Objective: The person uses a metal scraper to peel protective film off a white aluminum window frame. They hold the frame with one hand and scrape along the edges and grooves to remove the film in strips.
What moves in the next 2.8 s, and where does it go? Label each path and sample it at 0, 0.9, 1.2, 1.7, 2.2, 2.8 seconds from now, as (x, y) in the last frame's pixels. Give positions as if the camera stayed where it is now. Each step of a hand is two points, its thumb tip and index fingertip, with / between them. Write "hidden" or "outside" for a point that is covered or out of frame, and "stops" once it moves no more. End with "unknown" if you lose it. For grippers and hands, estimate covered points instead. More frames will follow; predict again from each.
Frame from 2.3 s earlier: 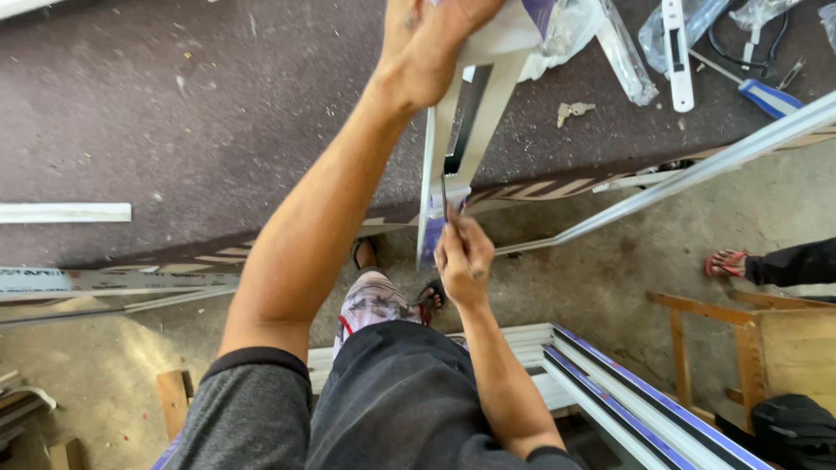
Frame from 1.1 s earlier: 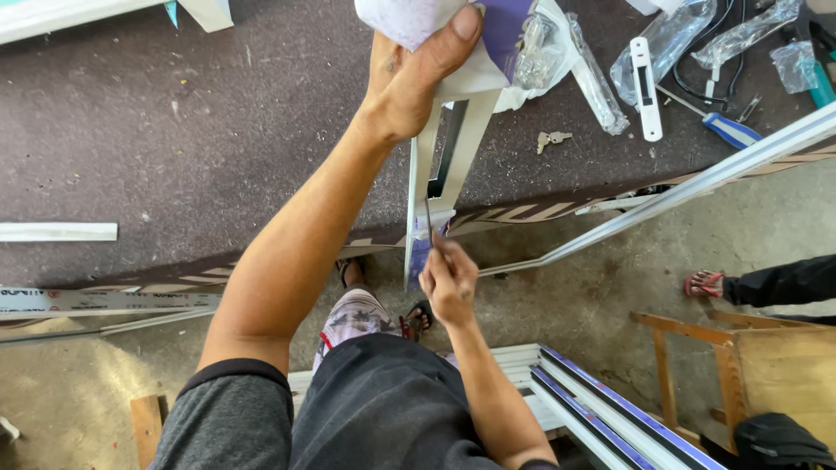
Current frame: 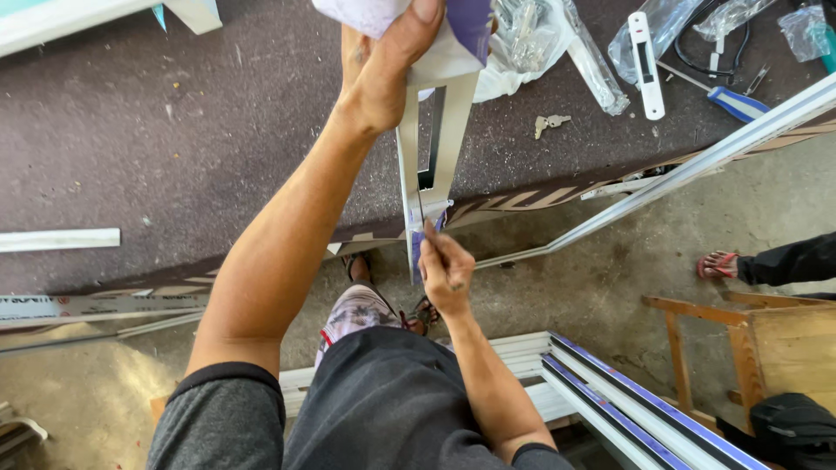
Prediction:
metal scraper with dark handle: (425, 225) (423, 220) (422, 224) (419, 172) (425, 211) (456, 238)
left hand: (427, 20)/(445, 19) (430, 22)/(460, 7) (429, 29)/(459, 11) (424, 22)/(459, 8) (445, 4)/outside (464, 4)/outside
right hand: (420, 224)/(417, 201) (421, 226)/(412, 210) (421, 234)/(416, 213) (418, 219)/(418, 197) (426, 206)/(423, 180) (455, 260)/(452, 236)

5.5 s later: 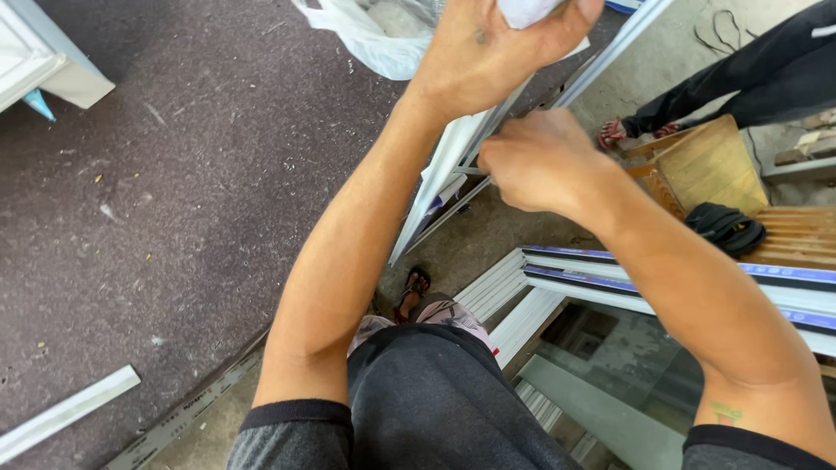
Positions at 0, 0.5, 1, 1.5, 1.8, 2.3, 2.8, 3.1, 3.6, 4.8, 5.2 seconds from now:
white aluminum frame profile with purple film: (464, 133) (464, 137) (464, 142) (475, 140) (479, 129) (461, 121) (450, 116) (454, 106) (467, 109) (469, 122) (472, 124)
metal scraper with dark handle: (483, 172) (494, 174) (489, 185) (457, 197) (452, 201) (438, 202) (465, 254) (461, 237) (473, 198) (489, 152) (480, 159)
left hand: (592, 9)/(581, 4) (598, 6)/(591, 8) (589, 21)/(582, 17) (557, 38)/(548, 35) (517, 54)/(504, 46) (469, 59)/(451, 56) (463, 35)/(443, 16) (467, 19)/outside (523, 10)/outside (546, 15)/outside (556, 25)/outside
right hand: (515, 175)/(505, 178) (521, 187)/(510, 184) (518, 217)/(493, 193) (474, 233)/(464, 207) (466, 236)/(457, 209) (454, 234)/(444, 206) (468, 268)/(464, 248) (467, 255)/(465, 234) (478, 215)/(479, 200) (495, 180)/(492, 164) (487, 182)/(485, 172)

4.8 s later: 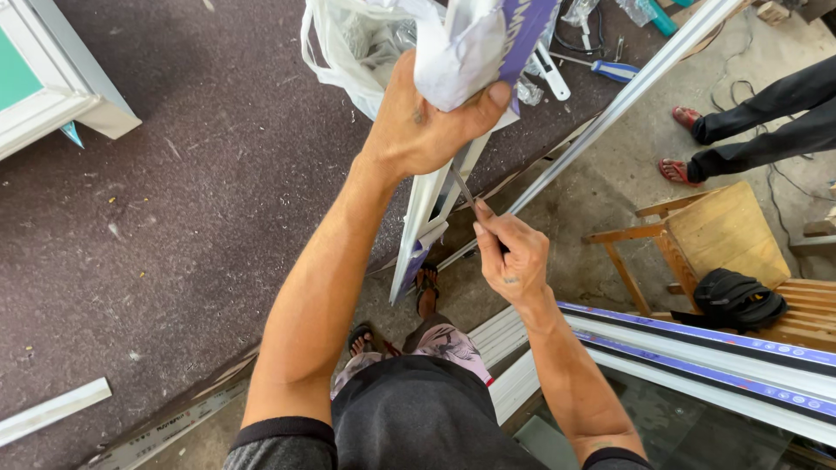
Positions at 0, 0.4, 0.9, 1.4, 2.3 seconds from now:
white aluminum frame profile with purple film: (441, 180) (440, 183) (432, 189) (434, 192) (425, 196)
metal scraper with dark handle: (474, 206) (466, 212) (465, 249) (475, 208) (472, 251)
left hand: (509, 94)/(491, 73) (514, 103)/(505, 64) (522, 115)/(509, 88) (527, 111)/(514, 79) (533, 114)/(523, 56)
right hand: (479, 233)/(476, 218) (472, 234)/(470, 224) (469, 242)/(466, 236) (474, 234)/(474, 231) (474, 242)/(476, 238)

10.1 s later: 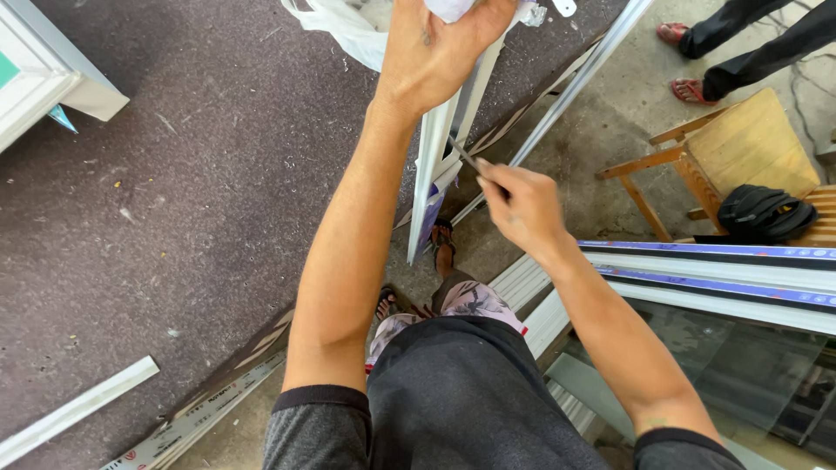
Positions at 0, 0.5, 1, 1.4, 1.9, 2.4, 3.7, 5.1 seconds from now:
metal scraper with dark handle: (477, 167) (466, 165) (491, 177) (482, 164) (468, 151) (486, 146) (514, 148) (491, 141)
right hand: (481, 180)/(479, 167) (478, 180)/(473, 166) (482, 180)/(477, 165) (490, 177)/(489, 170) (480, 166)/(474, 151) (487, 160)/(482, 146) (504, 148)/(500, 132) (491, 155)/(488, 142)

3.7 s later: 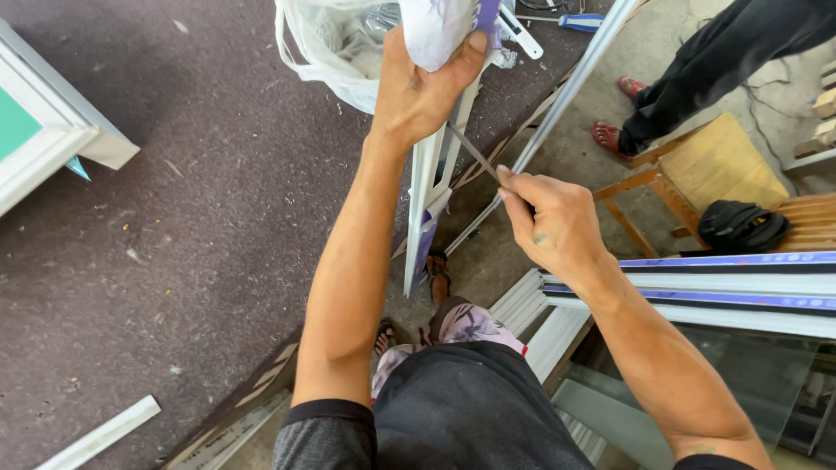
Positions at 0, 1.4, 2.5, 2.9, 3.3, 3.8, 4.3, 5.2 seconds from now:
metal scraper with dark handle: (496, 175) (476, 171) (448, 168) (453, 180) (444, 186) (470, 204) (451, 196) (513, 260)
left hand: (479, 37)/(473, 31) (476, 26)/(469, 29) (467, 38)/(465, 41) (471, 41)/(466, 45) (465, 43)/(463, 54) (468, 52)/(461, 55) unknown
right hand: (488, 175)/(483, 161) (477, 183)/(473, 172) (460, 188)/(453, 180) (472, 201)/(468, 192) (457, 203)/(451, 194) (466, 209)/(462, 199) (466, 214)/(462, 205) (512, 277)/(515, 261)

